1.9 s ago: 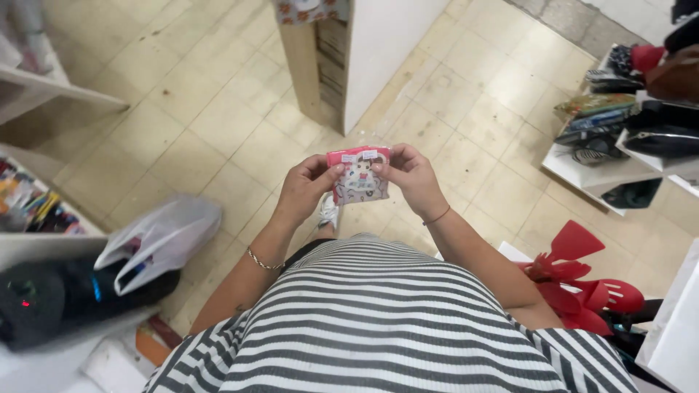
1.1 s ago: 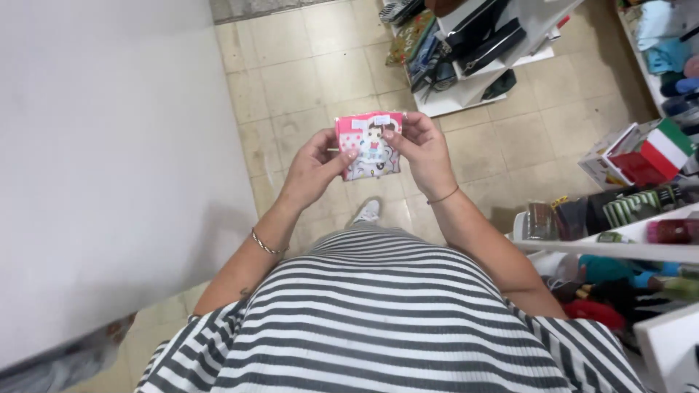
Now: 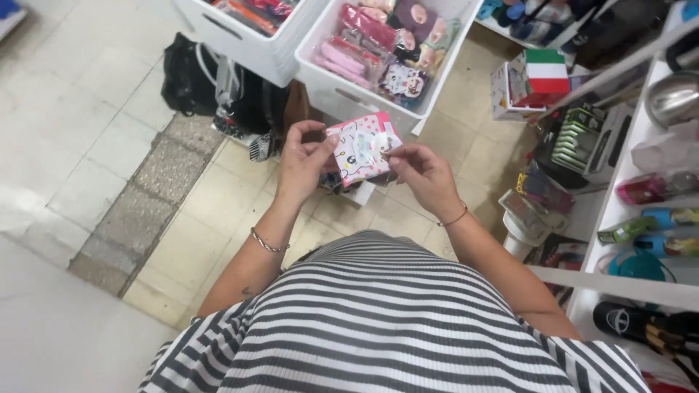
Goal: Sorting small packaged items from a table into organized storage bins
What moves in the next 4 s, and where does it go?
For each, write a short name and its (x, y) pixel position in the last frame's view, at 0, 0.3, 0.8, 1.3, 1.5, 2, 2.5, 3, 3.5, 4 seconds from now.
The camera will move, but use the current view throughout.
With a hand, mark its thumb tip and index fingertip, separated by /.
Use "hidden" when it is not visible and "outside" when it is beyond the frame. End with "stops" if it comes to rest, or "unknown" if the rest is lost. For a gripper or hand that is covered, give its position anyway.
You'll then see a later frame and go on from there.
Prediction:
pink cartoon-print packet: (364, 148) (421, 73) (405, 68) (406, 84) (410, 72) (402, 76) (402, 76) hidden hidden hidden
left hand: (336, 138)/(322, 126) (375, 71)/(369, 55) (393, 50)/(398, 51) (391, 50)/(405, 52) (404, 48)/(415, 47) (456, 189)/(472, 187) outside outside outside outside
right hand: (389, 162)/(391, 154) (434, 86)/(438, 76) (409, 82)/(405, 85) (406, 105)/(406, 112) (417, 74)/(416, 74) (474, 206)/(476, 187) outside outside outside outside

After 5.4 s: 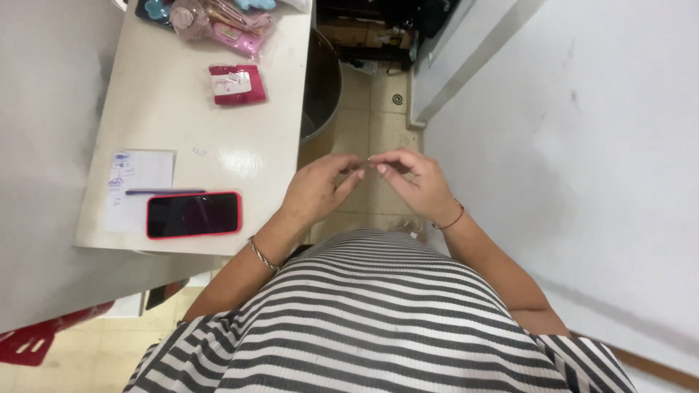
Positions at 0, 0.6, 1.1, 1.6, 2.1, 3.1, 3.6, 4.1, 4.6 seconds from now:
white packet with blue flower label: hidden outside outside outside outside (270, 16) stops
left hand: (362, 174)/(361, 161) (330, 59)/(323, 52) outside (299, 8)/(292, 2) (286, 7)/outside outside outside outside/(328, 17) outside
right hand: (376, 166)/(370, 158) (331, 48)/(323, 44) outside (299, 1)/outside outside outside outside outside outside

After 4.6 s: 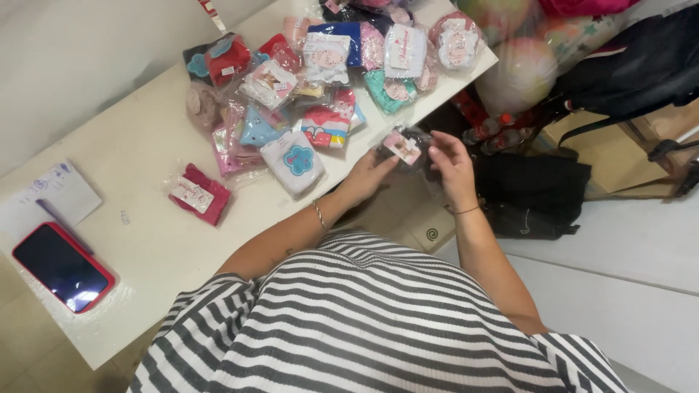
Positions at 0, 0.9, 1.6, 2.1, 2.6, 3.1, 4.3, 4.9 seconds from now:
pink cartoon packet with rainbow-striped back: (328, 121) (326, 123) (374, 122) (326, 115) (221, 217) (10, 377) outside outside
black packet with pink label: (404, 148) (194, 149) (195, 159) (195, 159) (195, 159) (195, 159) hidden hidden
light blue packet with pink label: (357, 117) hidden hidden (297, 124) (303, 133) (303, 133) hidden hidden
left hand: (416, 155)/(396, 150) (198, 153)/(145, 141) (222, 165)/(214, 149) (277, 188)/(271, 172) (217, 248)/(194, 229) outside outside outside
right hand: (431, 148)/(437, 132) (341, 126)/(363, 106) (376, 125)/(382, 111) (336, 112)/(341, 107) (235, 211)/(228, 192) (43, 347)/(41, 326) outside outside

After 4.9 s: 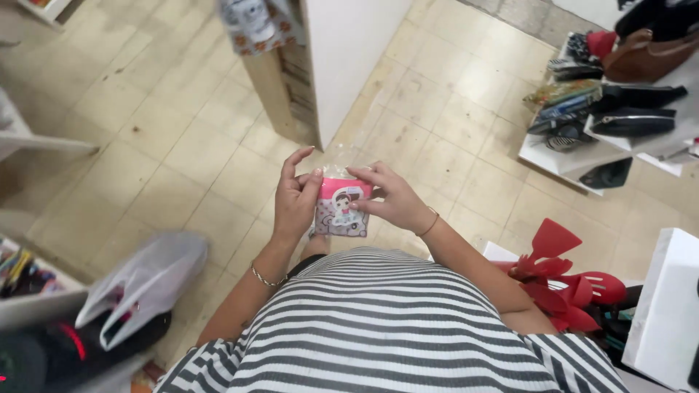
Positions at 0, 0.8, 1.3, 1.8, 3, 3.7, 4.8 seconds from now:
pink cartoon packet with rainbow-striped back: (343, 205) (522, 9) outside outside outside outside hidden
left hand: (319, 174)/(313, 152) (502, 10)/(506, 5) outside outside outside outside (535, 84)/(523, 96)
right hand: (352, 205)/(350, 167) (523, 11)/(532, 3) outside outside outside outside (513, 73)/(514, 82)

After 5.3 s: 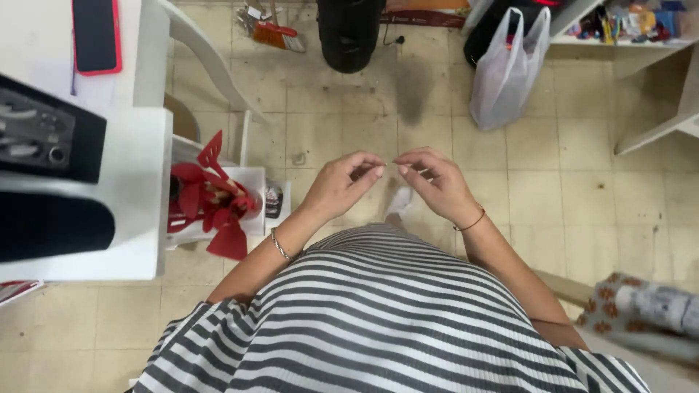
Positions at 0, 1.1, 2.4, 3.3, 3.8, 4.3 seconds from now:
left hand: (381, 171)/(383, 161) outside outside outside outside outside
right hand: (400, 170)/(396, 161) outside outside outside outside outside

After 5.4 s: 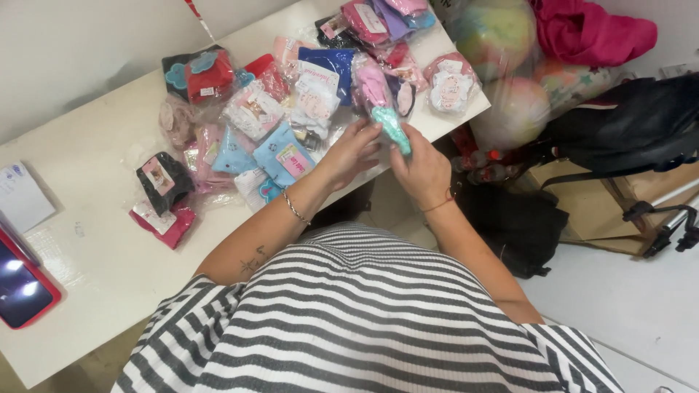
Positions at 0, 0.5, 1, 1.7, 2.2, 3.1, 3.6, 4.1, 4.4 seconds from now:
clear pack of pink, navy, mint and beige garments: (384, 104) (397, 149) (262, 209) outside outside outside outside outside outside
left hand: (384, 121)/(368, 120) (381, 157)/(367, 136) (237, 225)/(228, 197) outside outside outside outside outside outside
right hand: (391, 148)/(400, 124) (435, 151)/(447, 135) (295, 194)/(293, 174) outside outside outside outside outside outside

